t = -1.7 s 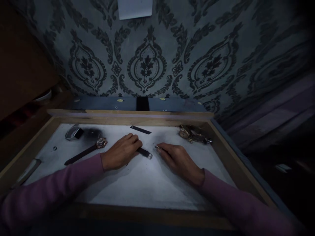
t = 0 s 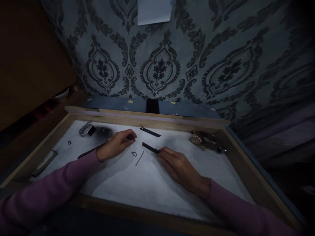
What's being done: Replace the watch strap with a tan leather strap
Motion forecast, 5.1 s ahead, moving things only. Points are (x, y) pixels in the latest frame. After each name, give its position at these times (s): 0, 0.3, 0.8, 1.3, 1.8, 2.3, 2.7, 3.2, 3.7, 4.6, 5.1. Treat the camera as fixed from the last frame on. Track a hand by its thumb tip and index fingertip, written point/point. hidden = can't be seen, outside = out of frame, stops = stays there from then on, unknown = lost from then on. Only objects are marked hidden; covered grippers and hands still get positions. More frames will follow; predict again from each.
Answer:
brown leather strap half with buckle: (151, 148) (153, 147) (154, 145) (154, 145) (153, 146) (148, 159) (149, 163) (146, 166) (150, 168) (152, 159) (155, 159)
thin silver metal tool: hidden hidden (169, 152) (170, 154) (166, 151) (159, 156) (154, 159) (147, 164) (151, 160) (155, 154) (155, 152)
small dark strap keeper loop: (134, 154) (134, 154) (134, 154) (134, 154) (134, 154) (138, 154) (141, 157) hidden hidden hidden hidden
left hand: (134, 141)/(136, 140) (133, 144)/(136, 145) (132, 151)/(132, 155) (132, 151)/(132, 154) (128, 149)/(131, 155) (141, 156)/(139, 156) (142, 158)/(139, 159) (145, 162)/(143, 166) (152, 167)/(142, 170) (154, 163)/(144, 165) (151, 161)/(145, 163)
right hand: (158, 157)/(154, 161) (160, 155)/(158, 162) (164, 148)/(163, 155) (165, 148)/(164, 156) (162, 151)/(159, 159) (156, 164)/(160, 175) (155, 169)/(159, 180) (145, 166)/(150, 178) (151, 159)/(147, 162) (153, 152)/(150, 156) (151, 151)/(149, 154)

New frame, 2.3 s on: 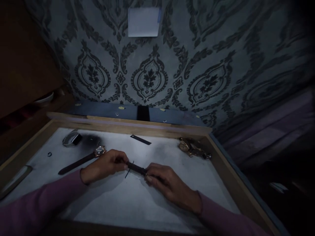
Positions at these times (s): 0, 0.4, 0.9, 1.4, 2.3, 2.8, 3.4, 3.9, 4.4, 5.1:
brown leather strap half with buckle: (138, 169) (139, 173) (136, 177) (141, 179) (143, 169) (144, 168) (143, 169) (142, 169) (142, 166) (140, 171)
thin silver metal tool: (149, 166) (143, 170) (136, 176) (141, 170) (145, 163) (145, 161) (144, 163) (144, 163) (146, 163) (143, 165)
left hand: (130, 167)/(128, 166) (131, 169)/(129, 170) (134, 174)/(132, 177) (141, 178)/(131, 182) (144, 175)/(134, 177) (141, 173)/(135, 174) (139, 171)/(134, 172) (140, 170)/(134, 171) (138, 172)/(134, 172) (137, 167)/(133, 169)
right hand: (146, 175)/(150, 186) (144, 181)/(149, 192) (134, 178)/(139, 191) (140, 170)/(137, 173) (143, 162)/(140, 166) (141, 161)/(139, 164) (140, 162)/(138, 164) (139, 163)/(138, 166) (139, 163)/(141, 165) (135, 168)/(141, 173)

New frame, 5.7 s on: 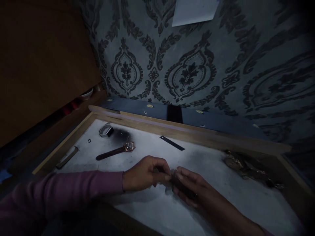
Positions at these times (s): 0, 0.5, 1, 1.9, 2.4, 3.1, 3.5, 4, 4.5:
brown leather strap half with buckle: (183, 186) (181, 182) (179, 179) (176, 176) (175, 178) (176, 179) (176, 179) (176, 174) (176, 175)
thin silver metal tool: (181, 174) (181, 174) (183, 176) (182, 176) (183, 179) (183, 180) (185, 181) (183, 176) (184, 177)
left hand: (173, 179)/(169, 179) (173, 177)/(168, 178) (175, 181)/(169, 181) (176, 182)/(172, 174) (173, 181)/(171, 179) (177, 185)/(176, 176) (177, 188)/(175, 179) (176, 189)/(173, 178) (175, 186)/(171, 180)
right hand: (174, 171)/(174, 180) (176, 171)/(172, 173) (175, 173)/(173, 175) (174, 174)/(173, 178) (174, 179)/(173, 184) (176, 179)/(177, 179) (176, 179)/(178, 180) (177, 174)/(176, 174) (177, 174)/(175, 174)

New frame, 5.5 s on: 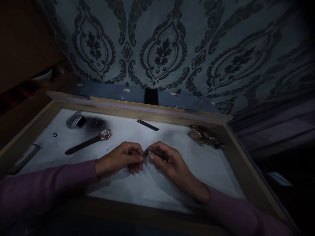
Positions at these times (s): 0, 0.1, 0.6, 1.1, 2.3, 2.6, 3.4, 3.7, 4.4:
thin silver metal tool: (155, 154) (154, 154) (154, 152) (155, 153) (157, 150) (158, 151) (159, 159) (159, 160) (156, 156)
left hand: (150, 158)/(141, 160) (150, 158)/(141, 160) (148, 157)/(141, 160) (144, 157)/(141, 161) (145, 157)/(144, 161) stops
right hand: (148, 153)/(147, 155) (148, 154)/(146, 154) (148, 152)/(146, 152) (147, 151)/(145, 151) (149, 150)/(148, 149) (149, 150)/(148, 151) (149, 156)/(151, 160) (151, 157)/(150, 161) (149, 155)/(148, 155)

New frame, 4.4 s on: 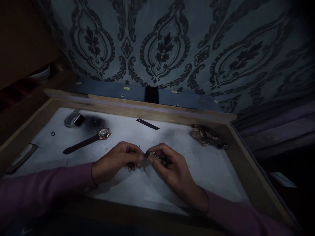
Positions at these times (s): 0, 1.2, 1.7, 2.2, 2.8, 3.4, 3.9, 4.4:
brown leather strap half with buckle: (148, 155) (148, 154) (148, 154) (148, 153) (147, 153) (150, 148) (149, 149) (147, 153)
thin silver metal tool: (156, 157) (157, 157) (157, 155) (158, 155) (156, 154) (156, 147) (155, 148) (155, 154)
left hand: (146, 158)/(145, 161) (147, 163)/(148, 152) (149, 162)/(145, 160) (149, 158)/(144, 162) (147, 157)/(141, 162) stops
right hand: (149, 155)/(147, 155) (147, 154)/(152, 157) (148, 155)/(147, 153) (148, 152)/(148, 154) (148, 152)/(145, 151) (150, 148)/(150, 147) (150, 148)/(149, 148) (147, 152)/(146, 153)

